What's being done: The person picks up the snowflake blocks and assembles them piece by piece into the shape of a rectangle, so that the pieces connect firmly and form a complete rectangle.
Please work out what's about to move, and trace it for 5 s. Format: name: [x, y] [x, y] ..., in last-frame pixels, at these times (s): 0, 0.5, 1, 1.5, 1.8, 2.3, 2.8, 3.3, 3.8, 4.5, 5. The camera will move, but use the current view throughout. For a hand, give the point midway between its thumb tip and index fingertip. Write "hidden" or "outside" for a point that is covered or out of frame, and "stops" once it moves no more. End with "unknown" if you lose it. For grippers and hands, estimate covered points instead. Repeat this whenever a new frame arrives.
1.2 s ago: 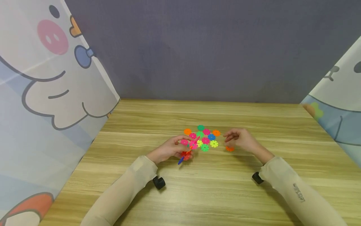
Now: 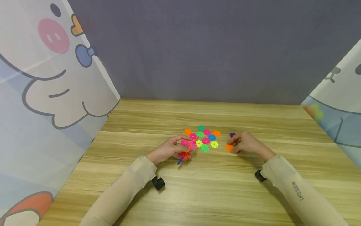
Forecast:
orange snowflake block: [229, 148] [229, 147] [229, 148] [220, 144] [214, 143] [210, 143] stops
right hand: [232, 151] [232, 151] [232, 149] [223, 145] [219, 144] [213, 144] stops

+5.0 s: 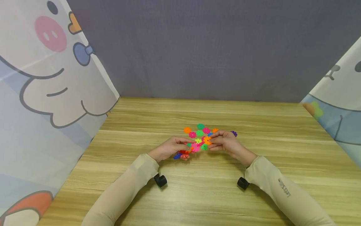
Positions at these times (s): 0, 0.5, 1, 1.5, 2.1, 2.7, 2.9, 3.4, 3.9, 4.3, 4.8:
orange snowflake block: [207, 141] [206, 141] [205, 141] [203, 136] [201, 136] [194, 135] stops
purple snowflake block: [234, 134] [234, 134] [234, 134] hidden hidden [232, 134] [232, 134] [232, 133] [234, 134] [227, 137] [215, 137]
left hand: [193, 148] [193, 148] [194, 148] [193, 147] [192, 143] [190, 142] [190, 143] [190, 143] [191, 142] [192, 139] [192, 136]
right hand: [211, 141] [210, 142] [209, 142] [218, 135] [231, 130] [236, 131] [237, 132] [234, 135] [236, 137] [230, 137] [219, 139]

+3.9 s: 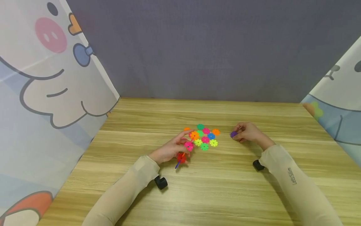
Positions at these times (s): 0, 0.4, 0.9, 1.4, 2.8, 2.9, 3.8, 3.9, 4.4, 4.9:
multicolored snowflake block chain: [187, 149] [186, 150] [187, 149] [189, 149] [194, 147] [194, 147] [194, 147] [195, 146] [195, 145] [199, 143]
orange snowflake block: [194, 136] [193, 137] [193, 135] [195, 135] [197, 133] [197, 133] [197, 133] [197, 133] [198, 132] [200, 129]
purple snowflake block: [234, 134] [227, 137] [215, 137] [208, 136] [204, 134] [204, 135] [204, 134] [204, 133] [205, 132] [207, 130]
left hand: [191, 142] [192, 139] [192, 137] [193, 137] [196, 135] [196, 135] [197, 135] [197, 135] [197, 134] [199, 132]
right hand: [236, 137] [230, 137] [219, 139] [212, 139] [207, 139] [207, 139] [207, 138] [207, 137] [208, 136] [209, 133]

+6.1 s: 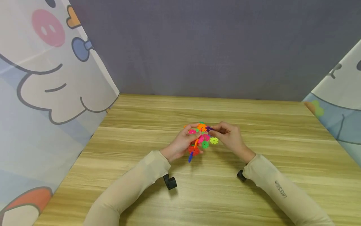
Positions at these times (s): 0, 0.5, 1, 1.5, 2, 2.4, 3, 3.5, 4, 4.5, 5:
multicolored snowflake block chain: [199, 141] [201, 143] [201, 143] [200, 144] [196, 144] [194, 144] [190, 144] [190, 145] [190, 145] [191, 145] [194, 145]
orange snowflake block: [202, 128] [203, 130] [203, 128] [200, 129] [195, 130] [192, 131] [189, 131] [189, 131] [189, 132] [191, 132] [193, 131]
purple snowflake block: [209, 129] [210, 131] [210, 129] [207, 130] [202, 130] [200, 131] [196, 131] [195, 131] [196, 132] [198, 132] [200, 132]
left hand: [201, 130] [203, 132] [203, 130] [200, 131] [197, 131] [193, 132] [189, 133] [189, 133] [190, 133] [191, 133] [193, 133]
right hand: [211, 133] [212, 135] [211, 132] [209, 132] [214, 131] [216, 136] [214, 140] [216, 146] [217, 146] [214, 140] [213, 136]

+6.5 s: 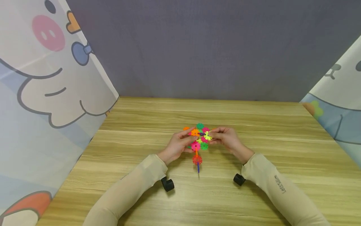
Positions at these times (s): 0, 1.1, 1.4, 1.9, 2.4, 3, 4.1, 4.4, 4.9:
multicolored snowflake block chain: [196, 146] [193, 149] [194, 147] [195, 149] [193, 149] [189, 150] stops
orange snowflake block: [195, 132] [194, 137] [194, 134] [195, 140] [189, 141] [185, 141] stops
purple snowflake block: [202, 134] [200, 137] [200, 134] [199, 136] hidden hidden [188, 135] stops
yellow snowflake block: [208, 136] [206, 137] [206, 134] [205, 134] [201, 133] [195, 133] [193, 133] [194, 134] [195, 135]
light green snowflake block: [204, 146] [204, 146] [204, 146] [204, 146] [204, 146] [204, 146] [203, 146] [204, 146] [207, 139]
left hand: [196, 133] [194, 135] [195, 134] [196, 134] [195, 133] [190, 133] [187, 133] [188, 134] [190, 136]
right hand: [211, 135] [207, 135] [207, 133] [206, 133] [207, 133] [208, 140] [205, 149] [207, 148] [211, 141]

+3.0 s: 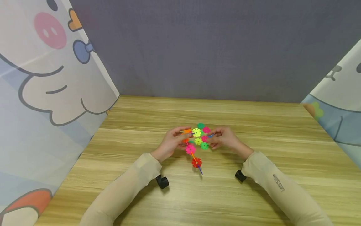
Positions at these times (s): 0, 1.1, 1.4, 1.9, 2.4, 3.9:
purple snowflake block: hidden [189, 135] [190, 136] [191, 137] [193, 137] [196, 139]
light green snowflake block: [204, 146] [204, 146] [205, 146] [208, 139] [209, 135] [208, 135]
left hand: [190, 133] [188, 133] [189, 133] [191, 135] [193, 135] [198, 138]
right hand: [209, 140] [206, 149] [207, 148] [211, 140] [213, 136] [210, 136]

